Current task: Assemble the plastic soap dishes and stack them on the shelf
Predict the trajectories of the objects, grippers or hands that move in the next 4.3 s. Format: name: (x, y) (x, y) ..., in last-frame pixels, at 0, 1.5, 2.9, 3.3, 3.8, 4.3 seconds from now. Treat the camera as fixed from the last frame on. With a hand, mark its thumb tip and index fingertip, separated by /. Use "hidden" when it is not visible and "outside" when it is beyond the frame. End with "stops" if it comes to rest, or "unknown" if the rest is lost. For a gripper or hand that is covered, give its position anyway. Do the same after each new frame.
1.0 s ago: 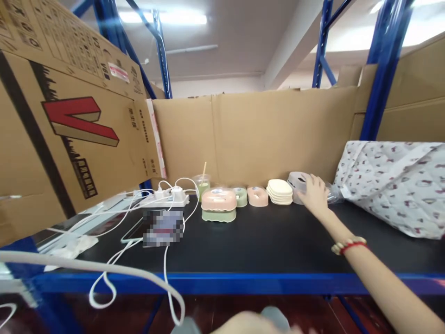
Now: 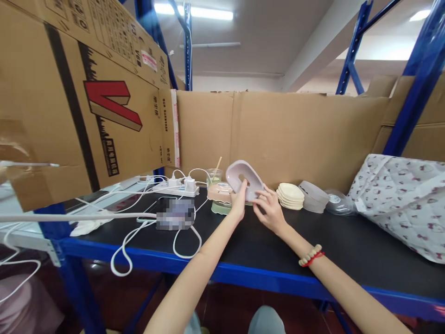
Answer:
grey soap dish base: (245, 180) (256, 183) (283, 222) (279, 217) (263, 194) (267, 199)
cream drain insert: (291, 189) (255, 182) (279, 222) (275, 216) hidden hidden
clear lid with sticker: (339, 199) (339, 199) (334, 200) (345, 188) (263, 184) (269, 197)
left hand: (246, 179)/(244, 181) (257, 184)/(258, 183) (274, 209)/(278, 214) (269, 204)/(274, 207) (254, 184)/(263, 185) (268, 194)/(267, 191)
right hand: (253, 202)/(249, 200) (281, 188)/(279, 177) (323, 207)/(336, 197) (337, 190)/(352, 188) (260, 196)/(264, 180) (272, 191)/(271, 185)

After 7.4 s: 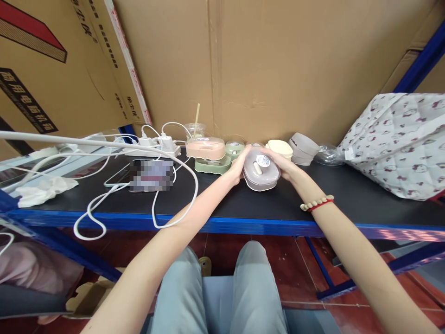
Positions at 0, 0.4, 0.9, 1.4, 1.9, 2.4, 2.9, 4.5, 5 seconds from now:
grey soap dish base: (261, 170) (261, 168) (256, 149) (264, 161) (252, 166) stops
cream drain insert: (258, 169) (258, 167) (253, 149) hidden hidden hidden hidden hidden hidden
clear lid with sticker: (261, 165) (261, 163) (256, 146) (264, 156) (252, 161) stops
grey soap dish base: (305, 145) (305, 145) (305, 145) (305, 145) (305, 145) (305, 144) (312, 136) (255, 146) (255, 142)
right hand: (256, 150)/(252, 149) (257, 153)/(253, 149) (267, 142)/(258, 150) (268, 148)/(262, 155) (273, 154)/(273, 151) (305, 155)/(306, 148) (304, 148)/(304, 144) (288, 148)/(292, 142) (277, 158)/(275, 154)

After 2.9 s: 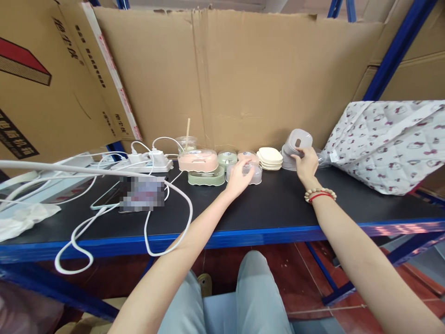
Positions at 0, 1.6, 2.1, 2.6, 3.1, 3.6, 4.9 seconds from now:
grey soap dish base: (298, 142) (246, 155) (246, 152) (235, 146) (236, 148) (247, 156) (252, 159)
cream drain insert: (270, 154) (270, 154) (271, 151) (235, 145) (235, 147) (246, 155) (254, 158)
left hand: (253, 168)/(255, 161) (237, 154)/(239, 155) (235, 153)/(245, 155) (227, 154)/(236, 151) (234, 153)/(234, 150) (243, 152)/(241, 151) (251, 161)/(250, 165)
right hand: (293, 154)/(292, 150) (278, 155)/(281, 148) (269, 165)/(266, 161) (249, 160)/(245, 167) (250, 156)/(254, 143) (254, 148)/(251, 147) (275, 144)/(267, 149)

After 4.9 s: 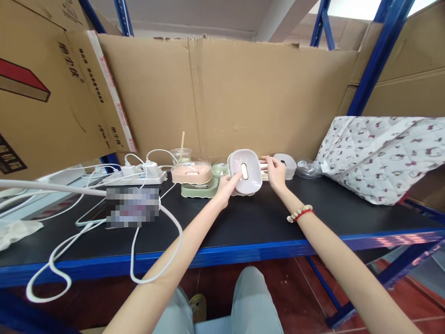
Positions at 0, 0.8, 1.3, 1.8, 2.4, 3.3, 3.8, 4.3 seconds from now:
grey soap dish base: (245, 172) (267, 198) (239, 166) (229, 163) (236, 170) (236, 177) (237, 179) (233, 174)
cream drain insert: (245, 172) (268, 198) (241, 165) hidden hidden hidden hidden hidden
clear lid with sticker: (309, 168) (302, 153) (297, 141) (230, 155) (240, 169) (240, 180) (241, 183) (233, 169)
left hand: (244, 173)/(243, 177) (258, 190)/(264, 194) (235, 158)/(240, 162) (228, 153)/(235, 156) (248, 176)/(240, 165) (242, 168)/(236, 162) (243, 168)/(236, 171) (210, 162)/(226, 161)

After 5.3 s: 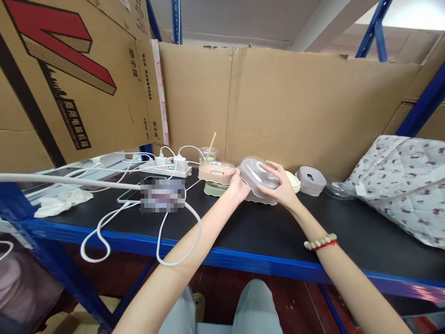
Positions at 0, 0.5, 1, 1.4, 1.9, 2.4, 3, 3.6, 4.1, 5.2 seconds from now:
grey soap dish base: (260, 178) (262, 171) (268, 167) (266, 169) (268, 180) (260, 182) stops
cream drain insert: hidden (259, 170) (268, 168) (264, 170) hidden hidden hidden hidden hidden hidden
clear lid with sticker: (261, 173) (262, 165) (268, 162) (266, 163) (268, 175) (260, 173) stops
grey soap dish base: (311, 177) (311, 177) (311, 177) (311, 177) (311, 177) (311, 177) (313, 178) (262, 151) (262, 169) (258, 164)
cream drain insert: (293, 180) (293, 180) (293, 180) (293, 180) (293, 180) (293, 180) (293, 180) (293, 180) (293, 180) (284, 161)
left hand: (238, 167)/(251, 162) (250, 158)/(252, 160) (260, 164)/(246, 156) (256, 167)/(247, 157) (263, 184)/(267, 175) (273, 193)/(279, 190) (259, 179)/(264, 180) (258, 161)/(253, 158) (251, 166)/(259, 169) (248, 166)/(261, 168)
right hand: (256, 184)/(259, 164) (267, 171)/(271, 160) (282, 161)/(282, 158) (266, 174)/(280, 160) (262, 184)/(271, 171) (303, 188)/(306, 177) (304, 186)/(305, 181) (264, 178)/(260, 171) (292, 183)/(291, 174) (298, 178)/(285, 172)

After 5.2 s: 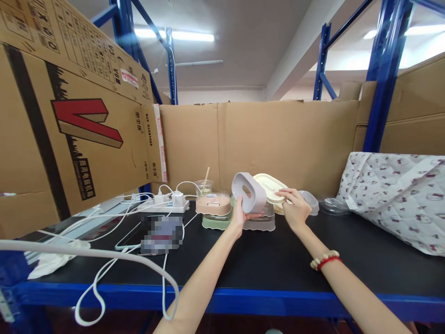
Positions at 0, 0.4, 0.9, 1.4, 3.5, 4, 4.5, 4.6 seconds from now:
grey soap dish base: (249, 193) (243, 189) (255, 198) (257, 208) (276, 230) (274, 232) (258, 207) (253, 202)
cream drain insert: (270, 187) (243, 189) (255, 197) (257, 208) (271, 225) (267, 226) (253, 205) (249, 201)
clear lid with sticker: (334, 205) (334, 205) (334, 205) (334, 205) hidden hidden hidden (324, 185)
left hand: (241, 195)/(253, 196) (238, 190)/(242, 188) (253, 193)/(252, 196) (258, 195)/(250, 196) (266, 211)/(274, 216) (267, 210)/(274, 216) (247, 191)/(256, 197) (243, 190)/(251, 194)
right hand: (288, 200)/(276, 196) (270, 200)/(260, 194) (261, 193)/(260, 184) (259, 199)/(258, 188) unknown

